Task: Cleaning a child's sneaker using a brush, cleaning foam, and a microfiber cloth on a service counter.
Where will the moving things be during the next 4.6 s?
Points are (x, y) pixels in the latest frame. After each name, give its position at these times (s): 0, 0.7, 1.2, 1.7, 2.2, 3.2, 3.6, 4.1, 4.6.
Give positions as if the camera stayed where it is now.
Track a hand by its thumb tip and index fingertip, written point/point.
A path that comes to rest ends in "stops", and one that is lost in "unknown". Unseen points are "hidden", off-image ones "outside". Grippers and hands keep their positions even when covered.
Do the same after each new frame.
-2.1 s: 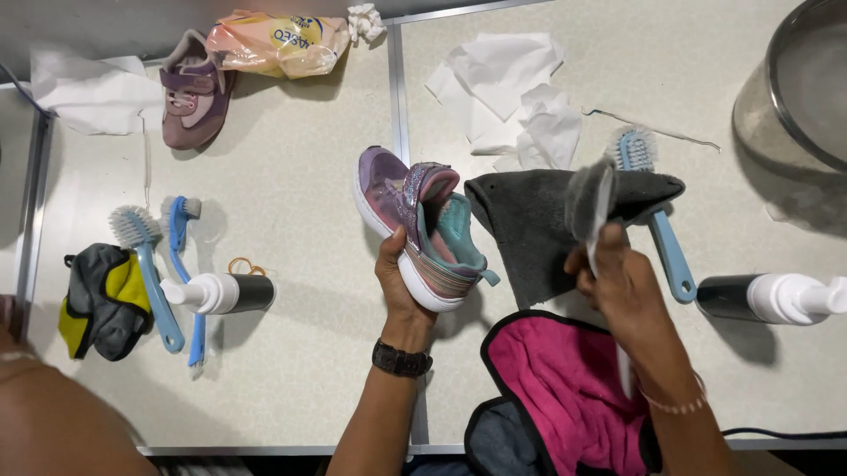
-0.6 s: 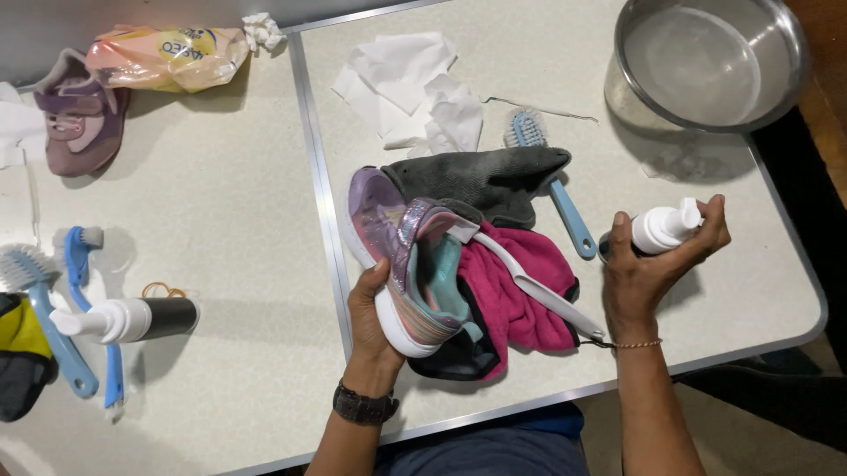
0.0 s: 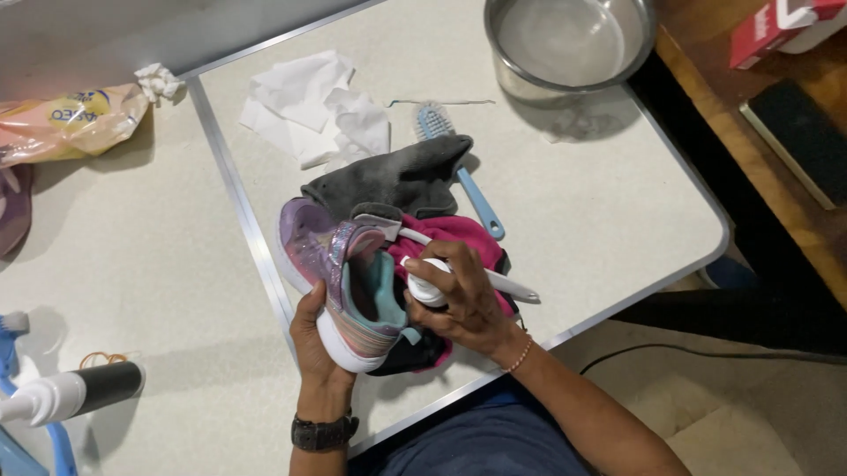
purple and pink child's sneaker with teal lining: (341, 283) (338, 282) (334, 270) (338, 271) (334, 271) (305, 292) (306, 291) (300, 288) (294, 285)
white long-handled brush with gray bristles: (423, 239) (423, 239) (423, 239) (423, 239) (423, 239) (423, 239) (414, 268) (407, 249) (378, 299)
black foam bottle with white pump: (429, 283) (421, 282) (413, 277) (409, 276) (413, 279) (535, 210) stops
left hand: (318, 288)/(344, 265) (308, 286)/(335, 263) (308, 274)/(335, 253) (316, 271)/(339, 250) (309, 274)/(335, 251) (284, 296)/(297, 271) (290, 297)/(300, 272) (283, 295)/(298, 262) (287, 295)/(295, 261)
right hand: (402, 287)/(402, 257) (397, 285)/(396, 253) (391, 286)/(388, 254) (386, 285)/(380, 252) (389, 288)/(384, 260) (510, 196)/(541, 183) (452, 285)/(455, 267) (430, 261)/(415, 237) (409, 320)/(393, 288)

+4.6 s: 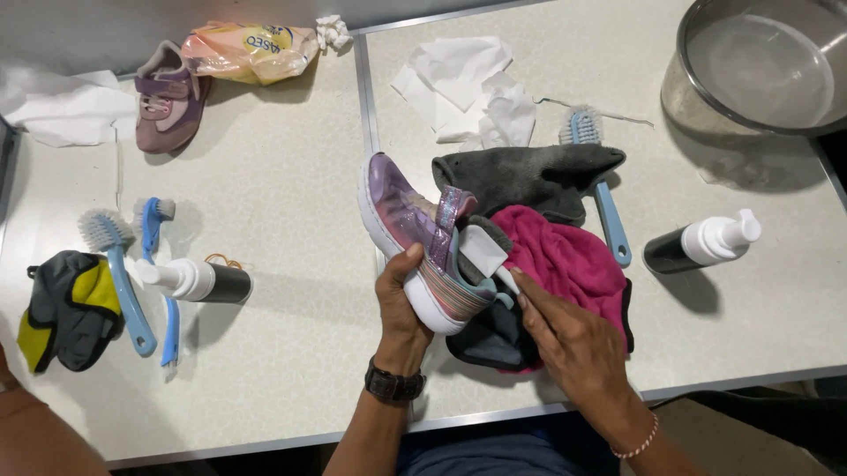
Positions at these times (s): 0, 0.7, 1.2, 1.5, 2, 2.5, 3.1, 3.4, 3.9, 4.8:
white long-handled brush with gray bristles: (507, 279) (510, 259) (501, 257) (500, 259) (496, 273) (501, 261) (499, 263) (506, 257) (506, 258) (550, 236)
left hand: (419, 248)/(426, 220) (429, 253)/(423, 215) (436, 243)/(429, 210) (434, 249)/(428, 218) (415, 234)/(416, 198) (420, 240)/(429, 208) (421, 237)/(422, 202) (426, 240)/(426, 200) (439, 248)/(429, 205) (410, 243)/(426, 207)
right hand: (528, 310)/(517, 273) (523, 276)/(508, 270) (513, 279)/(530, 294) (513, 278)/(533, 295) (501, 290)/(526, 308) (514, 285)/(530, 301) (508, 293)/(530, 304) (510, 278)/(533, 301) (506, 269)/(530, 295) (555, 242)/(564, 296)

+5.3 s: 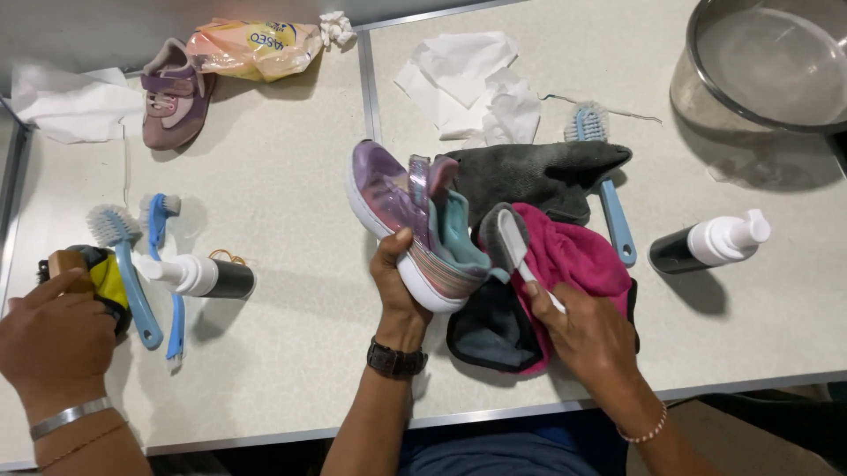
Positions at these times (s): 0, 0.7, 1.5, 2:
purple and pink child's sneaker with teal lining: (418, 226) (444, 244) (457, 253) (444, 245)
white long-handled brush with gray bristles: (528, 274) (545, 227) (536, 272) (540, 281)
left hand: (401, 234)/(419, 200) (427, 247)/(455, 215) (439, 253)/(462, 225) (438, 252)/(448, 222)
right hand: (530, 287)/(550, 325) (546, 234)/(569, 277) (529, 290)/(570, 316) (541, 297)/(573, 321)

